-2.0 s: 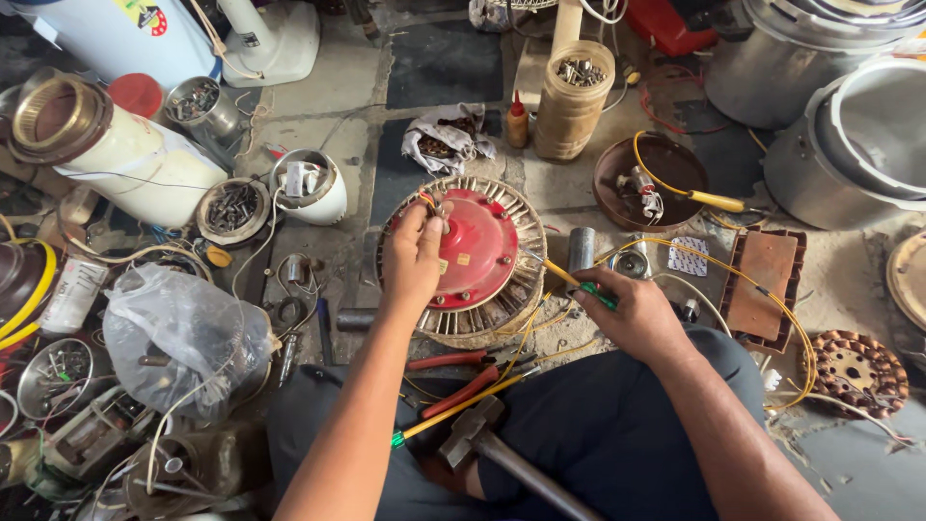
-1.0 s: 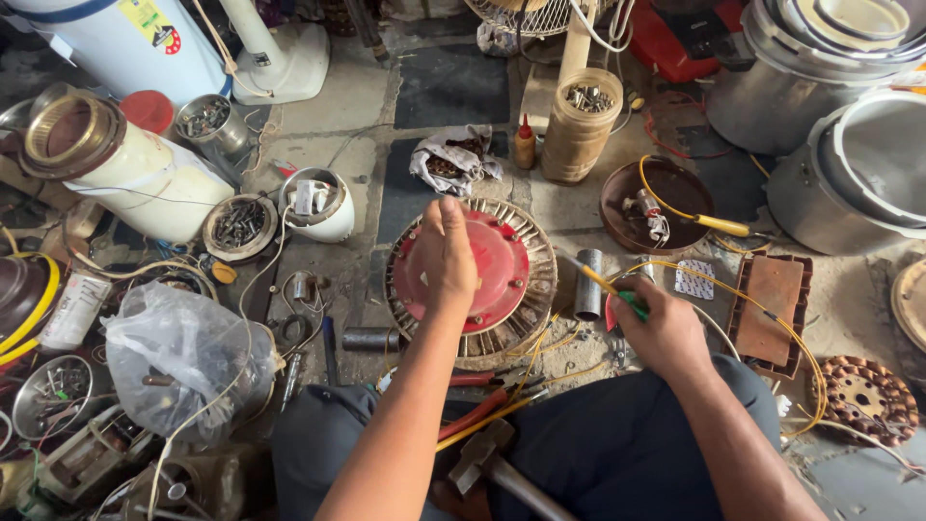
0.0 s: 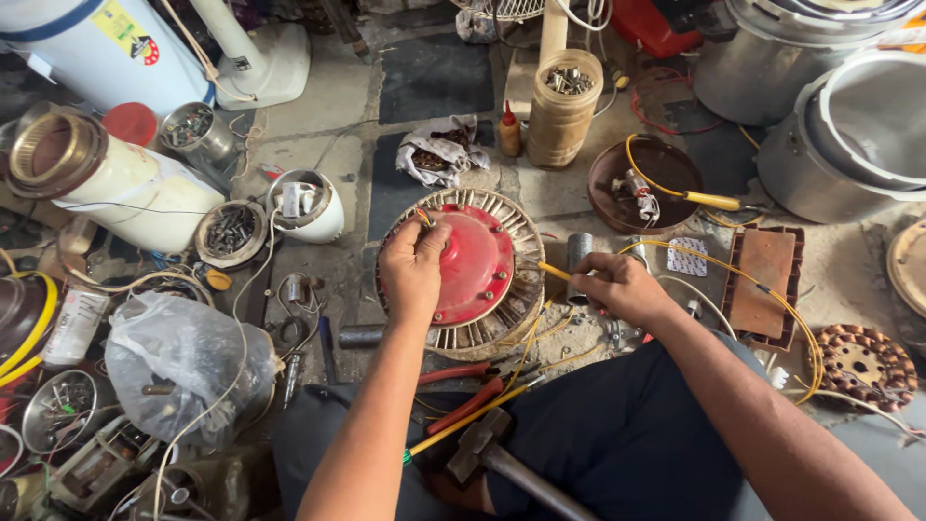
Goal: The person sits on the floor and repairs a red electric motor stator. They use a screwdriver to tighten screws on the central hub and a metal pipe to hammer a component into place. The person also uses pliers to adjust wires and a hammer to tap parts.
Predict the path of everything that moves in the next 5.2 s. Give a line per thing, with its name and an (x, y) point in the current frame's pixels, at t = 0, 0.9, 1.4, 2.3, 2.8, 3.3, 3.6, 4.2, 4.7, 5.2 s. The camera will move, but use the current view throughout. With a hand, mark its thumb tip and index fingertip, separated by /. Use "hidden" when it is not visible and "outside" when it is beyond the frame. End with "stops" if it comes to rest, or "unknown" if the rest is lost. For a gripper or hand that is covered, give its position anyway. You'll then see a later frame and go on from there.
left hand: (443, 227)/(440, 220) (443, 228)/(425, 223) (434, 235)/(432, 212) (447, 218)/(415, 215) (428, 228)/(426, 219) (437, 228)/(429, 215) (420, 194)/(436, 223) (407, 185)/(431, 221) (427, 188)/(437, 217) (403, 175)/(425, 217)
right hand: (574, 282)/(574, 280) (573, 286)/(573, 275) (574, 285)/(573, 276) (563, 286)/(564, 273) (564, 286)/(565, 273) (568, 279)/(569, 267) (577, 270)/(577, 259) (580, 285)/(581, 273) (571, 291)/(572, 276) (569, 295)/(570, 280)

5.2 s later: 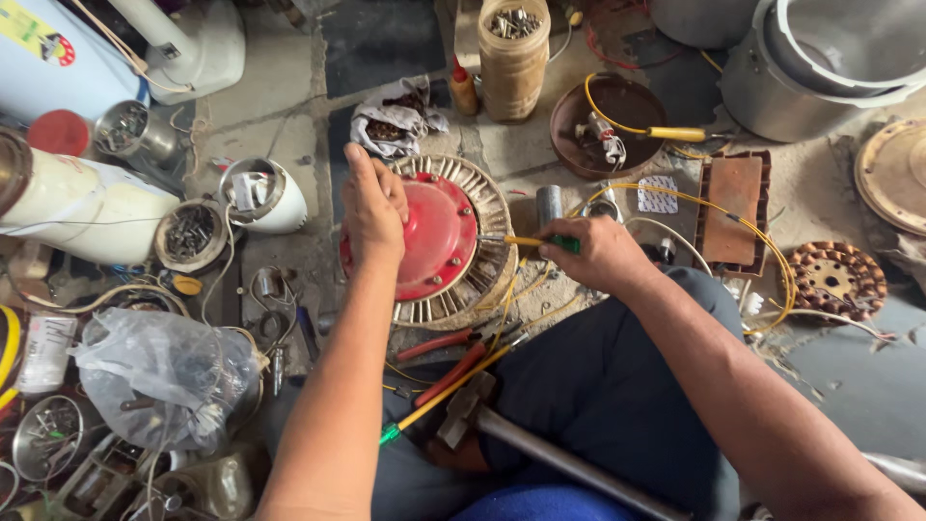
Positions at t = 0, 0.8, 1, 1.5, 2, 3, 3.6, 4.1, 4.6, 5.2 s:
green-handled yellow-shaft screwdriver: (546, 242) (541, 250) (540, 253) (573, 253) (595, 271) (553, 250) (537, 221) (529, 251) (524, 254) (520, 259)
left hand: (349, 153)/(382, 194) (381, 210)/(378, 194) (390, 203)/(371, 213) (390, 208)/(376, 202) (371, 222)/(367, 202) (528, 268)/(522, 262) (481, 288)/(474, 279) (485, 285)/(480, 283) (490, 268)/(488, 264) (482, 268)/(481, 262)
right hand: (543, 253)/(543, 238) (538, 262)/(536, 245) (536, 263)/(537, 246) (565, 268)/(565, 253) (566, 309)/(555, 309) (533, 273)/(530, 266) (540, 226)/(521, 214) (538, 254)/(516, 246) (535, 258)/(512, 248) (526, 260)/(502, 252)

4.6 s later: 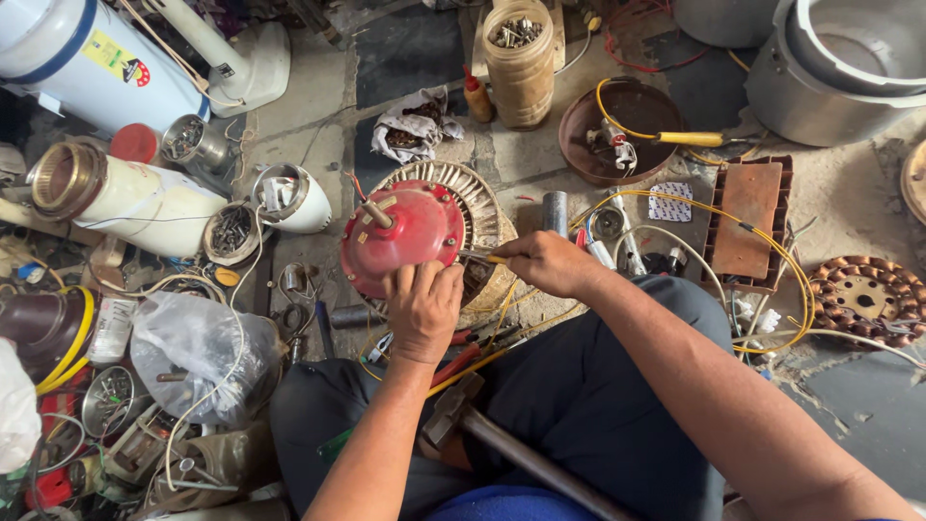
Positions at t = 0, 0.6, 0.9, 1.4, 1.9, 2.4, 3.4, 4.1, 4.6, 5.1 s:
red fan motor housing: (402, 242) (396, 243) (399, 240) (400, 236) (397, 238) (393, 237) (389, 246) (395, 251) (396, 254) (364, 260)
green-handled yellow-shaft screwdriver: (503, 260) (500, 265) (511, 244) (498, 268) (495, 272) (488, 274) (526, 222) (477, 296) (496, 269) (555, 263)
left hand: (460, 274)/(456, 269) (456, 274)/(454, 268) (453, 276)/(455, 268) (451, 278)/(449, 270) (450, 278)/(444, 271) (441, 278)/(436, 277) (445, 289)/(438, 286) (337, 258)/(340, 245) (347, 278)/(335, 265) (315, 292)/(297, 271)
right hand: (512, 264)/(494, 255) (504, 266)/(484, 258) (515, 253)/(501, 240) (503, 271)/(489, 264) (500, 277)/(485, 263) (495, 277)/(480, 266) (530, 228)/(514, 220) (441, 283)/(447, 276) (464, 255)/(467, 251) (550, 260)/(555, 242)

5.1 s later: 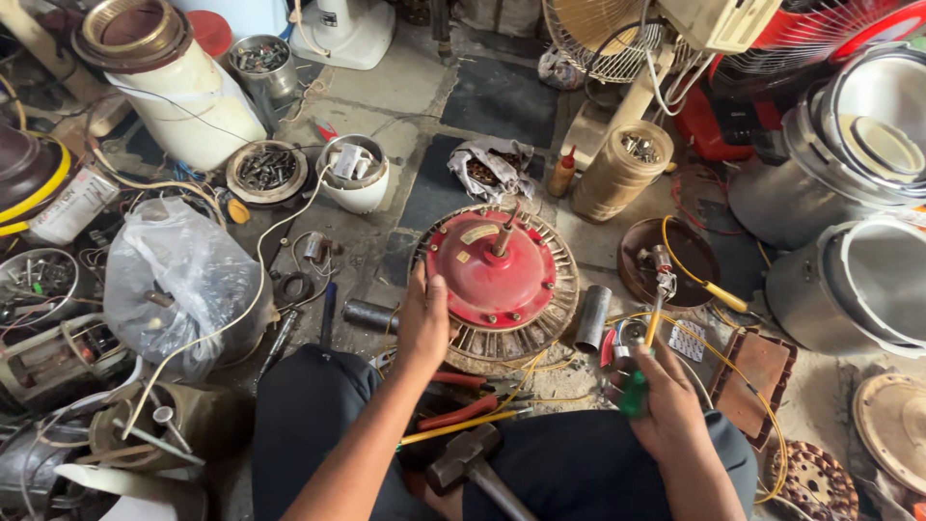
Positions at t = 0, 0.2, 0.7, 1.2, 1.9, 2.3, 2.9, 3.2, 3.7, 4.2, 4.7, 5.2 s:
red fan motor housing: (491, 269) (498, 272) (498, 271) (487, 261) (471, 242) (473, 244) (477, 246) (478, 248) (482, 254) (487, 266) (505, 278) (478, 269)
green-handled yellow-shaft screwdriver: (644, 355) (650, 352) (639, 352) (662, 257) (473, 148) (475, 150) (471, 150) (471, 156) (468, 155) (640, 183) (619, 235) (504, 270)
left hand: (440, 276)/(418, 245) (505, 253)/(493, 216) (524, 239)/(515, 225) (449, 201)/(448, 206) (453, 219)/(467, 189) (453, 220)/(467, 189) (453, 221)/(466, 189) (455, 221)/(464, 188) (457, 221)/(464, 188) (517, 236)/(516, 217) (529, 240)/(504, 223) (437, 289)/(444, 275)
right hand: (645, 351)/(647, 337) (639, 353)/(642, 346) (625, 356)/(631, 345) (696, 265)/(742, 251) (477, 137)/(485, 79) (480, 139)/(483, 85) (479, 121)/(479, 76) (470, 135)/(468, 92) (464, 140)/(469, 86) (681, 168)/(716, 126) (637, 222)/(672, 176) (517, 253)/(530, 193)

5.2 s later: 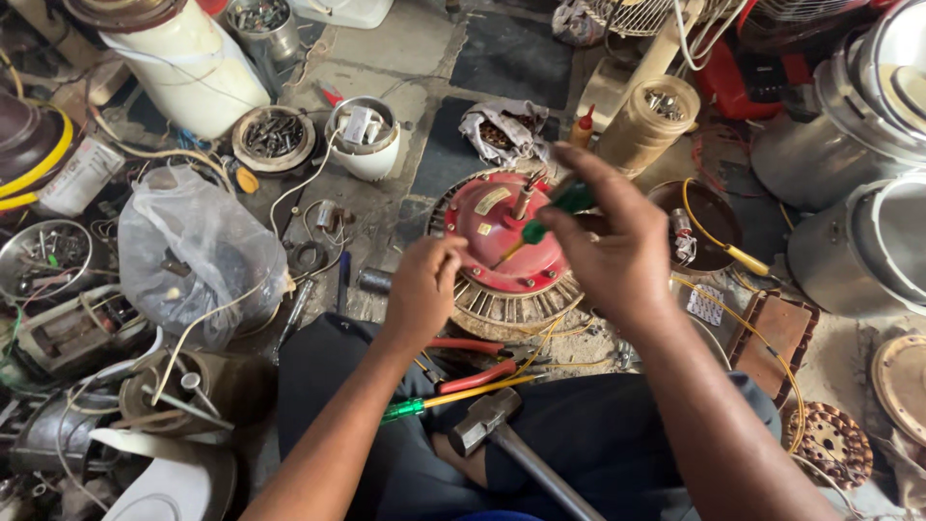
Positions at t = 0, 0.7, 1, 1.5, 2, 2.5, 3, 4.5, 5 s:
red fan motor housing: (506, 232) (490, 239) (488, 241) (494, 240) (499, 237) (512, 238) (535, 234) (526, 231) (526, 232)
green-handled yellow-shaft screwdriver: (534, 232) (490, 242) (483, 240) (479, 244) (492, 243) (556, 224) (723, 238) (617, 198) (613, 194)
left hand: (454, 257)/(461, 242) (450, 291)/(471, 263) (442, 286)/(445, 240) (464, 257)/(445, 232) (466, 259)/(446, 232) (473, 245)/(447, 210) (534, 203)/(530, 192) stops
right hand: (546, 214)/(564, 148) (487, 228)/(496, 167) (481, 234)/(476, 173) (478, 231)/(482, 164) (480, 243)/(484, 178) (576, 228)/(610, 169) (762, 237)/(824, 201) (627, 179)/(653, 122) (620, 184)/(637, 128)

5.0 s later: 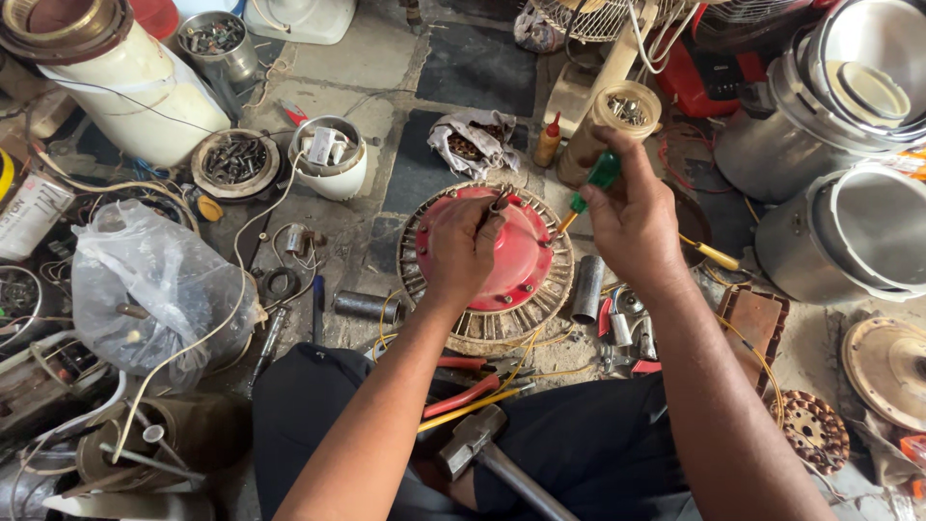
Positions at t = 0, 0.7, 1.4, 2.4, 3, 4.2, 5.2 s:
red fan motor housing: (492, 247) (487, 248) (476, 247) (469, 246) (471, 248) (514, 242) (514, 246)
green-handled yellow-shaft screwdriver: (580, 201) (582, 193) (487, 262) (467, 266) (444, 272) (556, 368) (569, 373)
left hand: (500, 215)/(500, 204) (499, 216)/(496, 205) (414, 265)/(406, 244) (428, 266)/(410, 236) (429, 270)/(409, 239) (524, 201)/(514, 193) (519, 204)/(499, 207)
right hand: (587, 190)/(599, 133) (581, 172)/(609, 129) (490, 251)/(504, 193) (476, 261)/(474, 203) (440, 261)/(429, 227) (555, 383)/(563, 358) (559, 383)/(562, 351)

